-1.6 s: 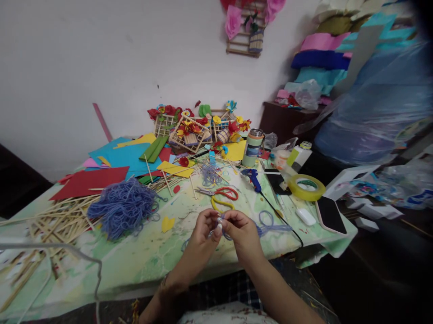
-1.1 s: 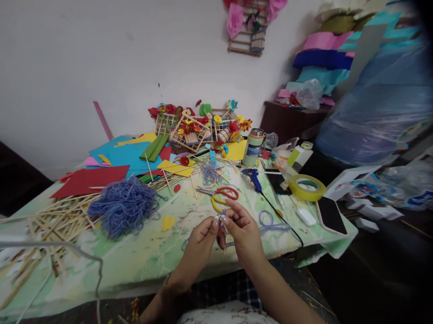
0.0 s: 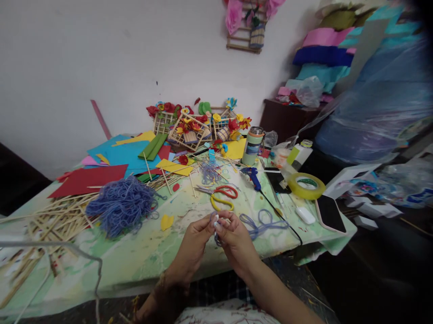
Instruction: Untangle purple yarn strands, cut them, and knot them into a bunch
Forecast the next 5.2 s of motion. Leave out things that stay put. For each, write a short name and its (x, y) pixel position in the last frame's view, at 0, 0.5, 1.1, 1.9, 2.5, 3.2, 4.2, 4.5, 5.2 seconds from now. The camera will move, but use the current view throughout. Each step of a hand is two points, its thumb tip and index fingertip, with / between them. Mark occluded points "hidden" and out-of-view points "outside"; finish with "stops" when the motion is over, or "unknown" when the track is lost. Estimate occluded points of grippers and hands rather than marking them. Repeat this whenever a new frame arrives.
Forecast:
long folded bunch of purple yarn strands: (256, 229) (257, 229) (257, 229) (253, 228) (233, 227) (227, 235) (242, 213) (238, 212) (223, 236)
left hand: (219, 220)/(226, 221) (217, 218)/(223, 215) (224, 224)/(223, 229) (222, 228)/(220, 243) (218, 224)/(215, 239) (201, 226)/(199, 237) (130, 218)/(133, 244) (125, 221)/(118, 236) unknown
right hand: (214, 227)/(218, 215) (217, 226)/(218, 224) (215, 228)/(218, 228) (217, 227)/(213, 210) (252, 197)/(250, 199) (235, 225)/(240, 228) (298, 204)/(297, 209) (314, 204)/(315, 208) (347, 184)/(344, 186)

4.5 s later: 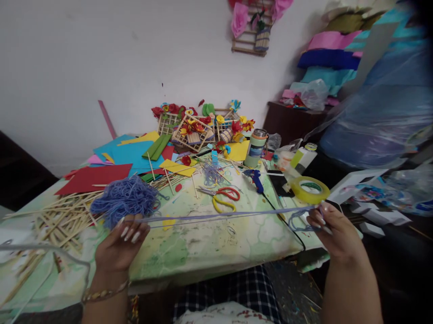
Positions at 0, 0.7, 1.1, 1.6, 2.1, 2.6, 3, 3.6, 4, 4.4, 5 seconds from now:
long folded bunch of purple yarn strands: (240, 214) (225, 238) (236, 244) (235, 248) (218, 240) (204, 205) (242, 207) (249, 216) (257, 209) (253, 211) (254, 204)
right hand: (318, 209)/(319, 212) (353, 189)/(350, 191) (253, 195)/(249, 198) (244, 208)/(234, 214) (279, 181)/(279, 186) (293, 193)/(292, 198) (293, 192)/(290, 197) (266, 206)/(267, 216) (294, 205)/(293, 214) (300, 206)/(300, 216) (315, 207)/(318, 216)

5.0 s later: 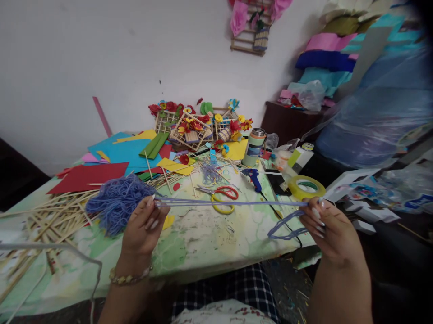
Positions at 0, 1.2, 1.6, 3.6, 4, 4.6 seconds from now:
long folded bunch of purple yarn strands: (254, 203) (257, 206) (239, 207) (208, 233) (214, 225) (226, 234)
left hand: (157, 200)/(148, 210) (166, 206)/(156, 211) (149, 203)/(142, 208) unknown
right hand: (313, 206)/(316, 214) (319, 205)/(322, 213) (300, 200)/(301, 204) (356, 222)/(375, 232) (358, 202)/(364, 211) (238, 198)/(231, 195)

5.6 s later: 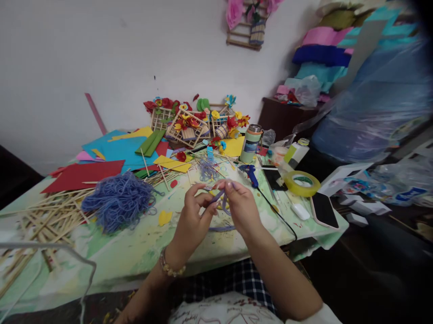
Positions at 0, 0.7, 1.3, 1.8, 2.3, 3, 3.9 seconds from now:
long folded bunch of purple yarn strands: (220, 229) (222, 194) (214, 201) (223, 205) (216, 204) (222, 206) (254, 217)
left hand: (216, 203)/(206, 188) (155, 205)/(152, 202) (153, 208)/(149, 209) (173, 224)/(170, 229) (153, 217)/(152, 223) (163, 216)/(160, 214) (215, 221)/(216, 205)
right hand: (228, 180)/(222, 187) (294, 164)/(303, 167) (281, 172)/(290, 173) (281, 172)/(291, 173) (288, 178)/(296, 180) (295, 177)/(298, 184) (218, 206)/(208, 205)

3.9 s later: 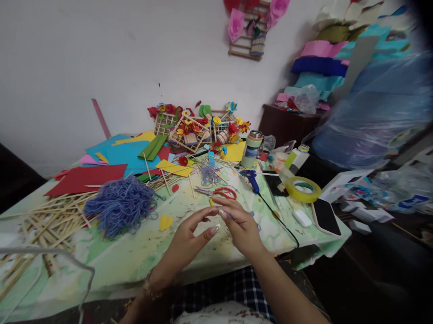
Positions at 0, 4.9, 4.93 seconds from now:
long folded bunch of purple yarn strands: (256, 223) (217, 237) (217, 237)
right hand: (220, 212)/(210, 211) (238, 187)/(234, 186) (237, 187)/(233, 185)

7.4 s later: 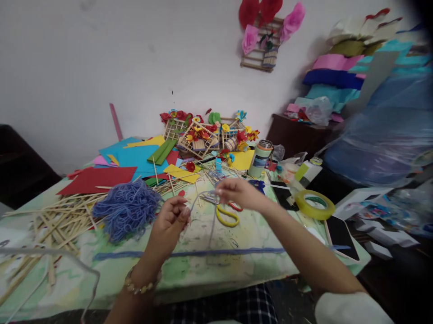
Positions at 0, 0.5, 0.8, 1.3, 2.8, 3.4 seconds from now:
single purple yarn strand: (208, 196) (238, 157) (244, 161) hidden hidden hidden
single purple yarn strand: hidden hidden hidden hidden (234, 186) (254, 141)
left hand: (191, 209)/(187, 204) (191, 214)/(186, 204) (189, 222)/(185, 213) (189, 223)/(187, 216) (199, 245)/(201, 234) (188, 245)/(190, 240)
right hand: (213, 195)/(215, 200) (246, 136)/(245, 139) (251, 142)/(250, 144) (217, 180)/(218, 177) (236, 176)/(240, 180) (266, 123)/(265, 122)

